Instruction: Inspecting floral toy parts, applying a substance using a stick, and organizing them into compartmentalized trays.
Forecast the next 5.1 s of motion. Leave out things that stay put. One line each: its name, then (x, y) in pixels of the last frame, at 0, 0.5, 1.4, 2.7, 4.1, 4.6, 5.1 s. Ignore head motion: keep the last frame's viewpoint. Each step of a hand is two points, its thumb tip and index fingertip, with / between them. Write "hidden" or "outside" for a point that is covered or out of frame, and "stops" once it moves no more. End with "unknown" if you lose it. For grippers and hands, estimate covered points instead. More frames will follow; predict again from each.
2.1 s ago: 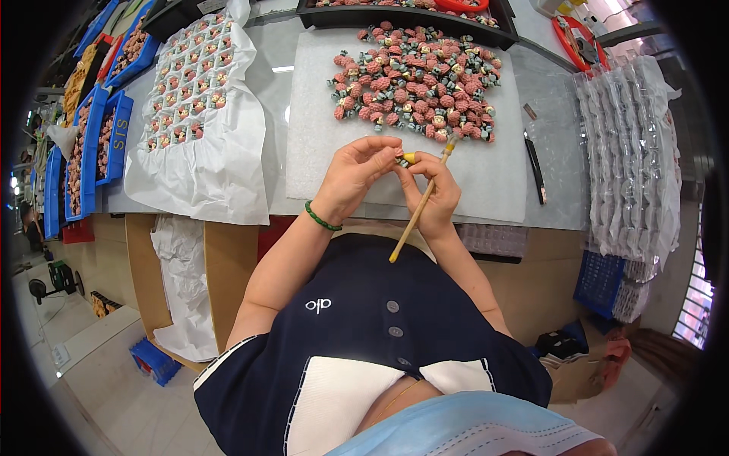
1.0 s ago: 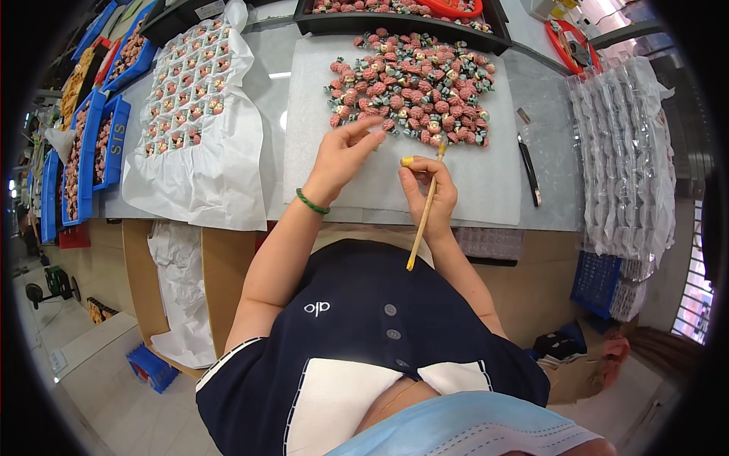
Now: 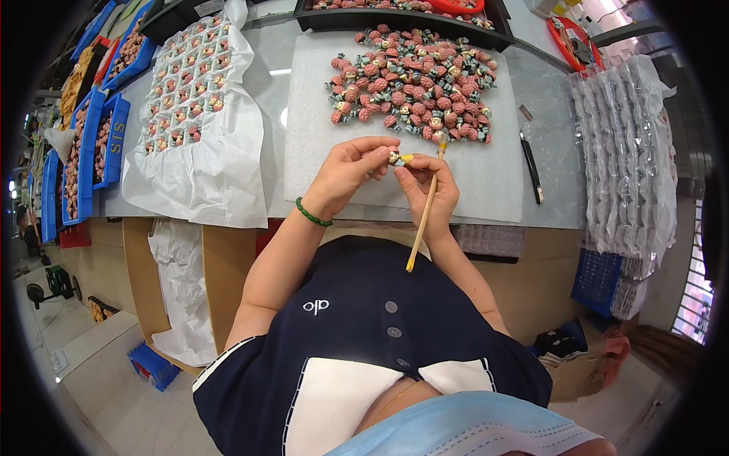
wooden brush stick with yellow ends: (427, 205) (429, 207) (426, 207) (385, 202) (396, 211) (395, 211) (447, 194)
small pink-headed figurine: (395, 158) (397, 160) (391, 157) hidden (215, 127) stops
left hand: (385, 150)/(396, 145) (390, 148)/(399, 148) (385, 158)/(392, 137) (223, 125)/(187, 120) (354, 162)/(364, 150) (361, 166)/(369, 154) (352, 166)/(365, 153)
right hand: (400, 173)/(412, 162) (399, 174)/(411, 161) (395, 177)/(407, 165) (356, 171)/(362, 163) (372, 177)/(379, 165) (372, 184)/(380, 169) (412, 170)/(395, 159)

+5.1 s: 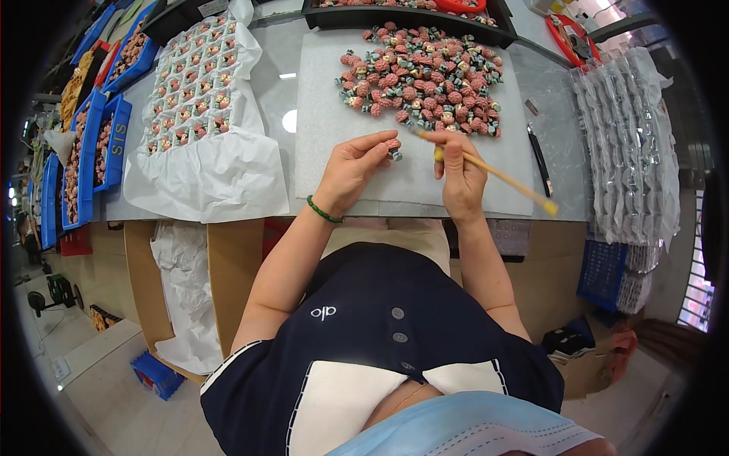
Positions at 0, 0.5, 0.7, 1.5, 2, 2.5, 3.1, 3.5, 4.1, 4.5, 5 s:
wooden brush stick with yellow ends: (486, 169) (465, 123) (468, 128) (469, 151) (508, 180) (377, 114) (399, 191) (428, 204) (421, 195) (415, 195) (417, 198)
small pink-headed figurine: (394, 148) (394, 156) (397, 156) (397, 180) (400, 191) (343, 150) hidden hidden hidden hidden hidden
small pink-headed figurine: hidden hidden hidden hidden hidden hidden (371, 153) (398, 162) (391, 152) (385, 154) (380, 150)
left hand: (384, 146)/(395, 135) (385, 152)/(393, 142) (387, 154)/(395, 142) (386, 172)/(395, 159) (391, 178)/(398, 165) (338, 138)/(358, 129) (366, 141)/(380, 142) (389, 155)/(400, 146) (380, 148)/(392, 142) (376, 151)/(388, 140) (377, 154)/(384, 130)
right hand: (453, 143)/(431, 137) (420, 126)/(411, 144) (417, 133)/(410, 148) (418, 156)/(411, 168) (460, 156)/(446, 158) (365, 96)/(365, 82) (378, 169)/(401, 169) (405, 171)/(426, 176) (397, 166)/(421, 167) (392, 169)/(417, 170) (392, 168)/(414, 167)

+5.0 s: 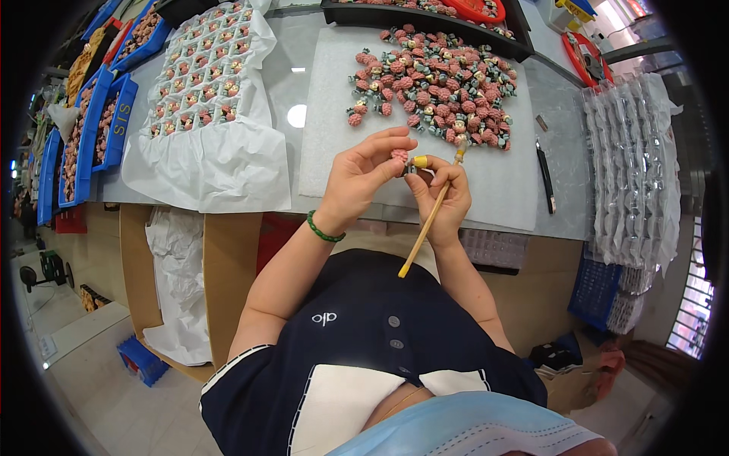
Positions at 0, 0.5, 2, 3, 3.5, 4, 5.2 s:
wooden brush stick with yellow ends: (433, 211) (370, 232) (397, 202) (404, 223) (400, 215) (475, 185) (447, 212)
small pink-headed figurine: (403, 160) (390, 164) hidden (150, 160) stops
small pink-headed figurine: hidden hidden (334, 111) (370, 174) (374, 173) (382, 168) hidden
left hand: (398, 163)/(406, 138) (306, 214)/(305, 175) (154, 129)/(138, 129) (359, 171)/(369, 160) (362, 166)/(372, 151) (372, 164)/(380, 153) (357, 122)/(341, 115)
right hand: (410, 178)/(433, 179) (335, 190)/(355, 190) (367, 170)/(380, 171) (379, 189)/(394, 189) (376, 189)/(396, 192) (436, 167)/(415, 165) (432, 170)/(419, 167)

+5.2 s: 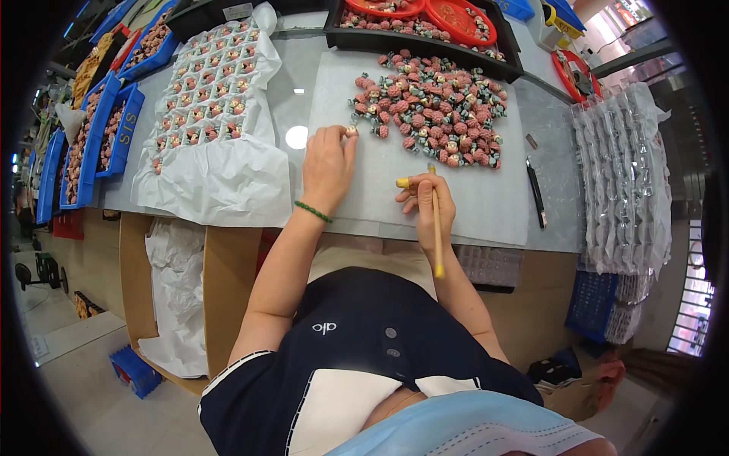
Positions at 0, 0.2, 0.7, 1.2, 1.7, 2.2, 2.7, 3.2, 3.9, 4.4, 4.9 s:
wooden brush stick with yellow ends: (436, 220) (425, 219) (405, 217) (402, 212) (400, 220) (383, 223) (363, 240) (384, 217) (434, 230) (419, 223) (410, 219)
small pink-headed figurine: hidden hidden hidden hidden (371, 185) hidden hidden hidden (173, 163) stops
small pink-headed figurine: (351, 131) (389, 176) (387, 178) (386, 186) (387, 194) (366, 189) (197, 158) (185, 163) (174, 167) stops
small pink-headed figurine: hidden hidden hidden hidden hidden hidden hidden hidden hidden (405, 181) (388, 179)
left hand: (357, 141)/(344, 134) (385, 186)/(383, 174) (381, 176)/(388, 169) (377, 177)/(384, 172) (371, 179)/(379, 153) (358, 197)/(366, 176) (203, 164)/(194, 145) (166, 157)/(154, 152) (368, 115)/(375, 99) (400, 176)/(403, 164) (378, 174)/(383, 166)
right hand: (423, 182)/(411, 181) (416, 181)/(415, 174) (394, 191)/(403, 180) (391, 196)/(408, 185) (388, 201)/(402, 190) (371, 200)/(380, 186) (348, 198)/(341, 197) (369, 177)/(362, 179) (419, 191)/(411, 191) (409, 188)/(421, 179) (396, 190)/(404, 180)

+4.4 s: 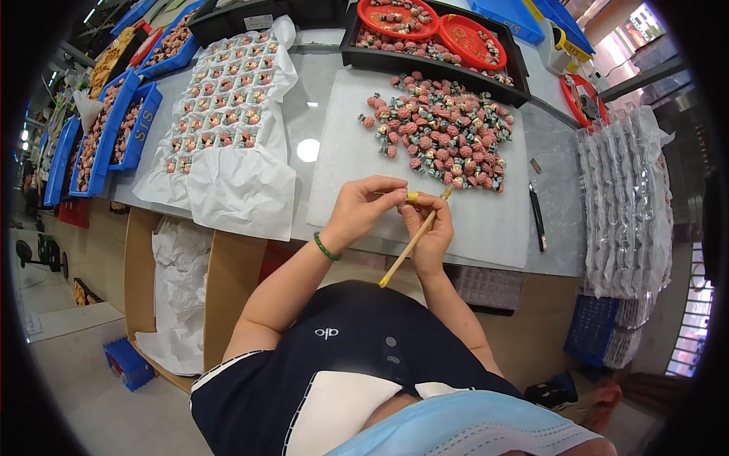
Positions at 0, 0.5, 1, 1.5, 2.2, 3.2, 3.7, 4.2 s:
wooden brush stick with yellow ends: (416, 238) (408, 235) (403, 232) (447, 225) (449, 239) (419, 236) (417, 235) (469, 219)
small pink-headed figurine: (404, 199) (389, 197) (391, 200) (383, 194) hidden hidden hidden hidden
small pink-headed figurine: (367, 121) (367, 121) (367, 121) (367, 121) (383, 116) (381, 192) (382, 193) (376, 189)
left hand: (400, 195)/(403, 183) (381, 192)/(386, 184) (382, 195)/(389, 186) (377, 191)/(384, 181) (372, 124)/(380, 105) (386, 183)/(396, 178) (387, 189)/(395, 181) (386, 191)/(393, 181)
right hand: (408, 206)/(419, 198) (397, 207)/(404, 199) (392, 213)/(406, 208) (437, 204)/(416, 197) (436, 203)/(423, 205) (397, 204)/(411, 193) (396, 206)/(412, 196) (447, 192)/(428, 187)

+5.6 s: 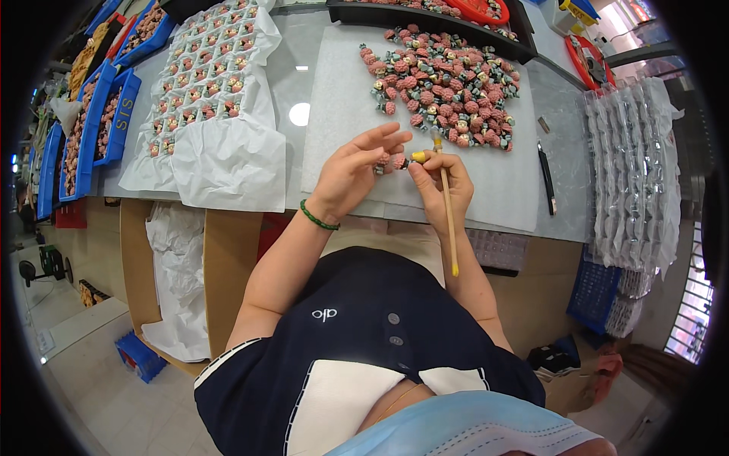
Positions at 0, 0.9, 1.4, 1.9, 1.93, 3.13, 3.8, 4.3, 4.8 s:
wooden brush stick with yellow ends: (448, 206) (494, 220) (430, 204) (427, 196) (430, 195) (439, 203) (436, 205) (459, 205) (458, 205)
small pink-headed figurine: (382, 163) hidden hidden hidden hidden (186, 138) stops
small pink-headed figurine: (399, 162) (420, 167) (259, 136) hidden hidden (187, 144) stops
small pink-headed figurine: hidden hidden hidden hidden hidden (375, 138) (404, 156) hidden hidden
small pink-headed figurine: hidden hidden hidden hidden hidden hidden (422, 117) (430, 117) (441, 150)
left hand: (387, 149)/(400, 131) (468, 192)/(475, 165) (247, 145)/(234, 113) (175, 132)/(171, 126) (178, 130)/(173, 124) (367, 132)/(379, 122) (392, 151)/(403, 142) (419, 132)/(428, 113) (435, 147)/(432, 146)
right hand: (413, 169)/(427, 165) (480, 188)/(484, 184) (406, 161)/(405, 159) (404, 157)/(403, 155) (405, 156)/(405, 155) (423, 158)/(419, 152) (411, 169)/(424, 156) (437, 167)/(444, 156) (440, 168)/(455, 156)

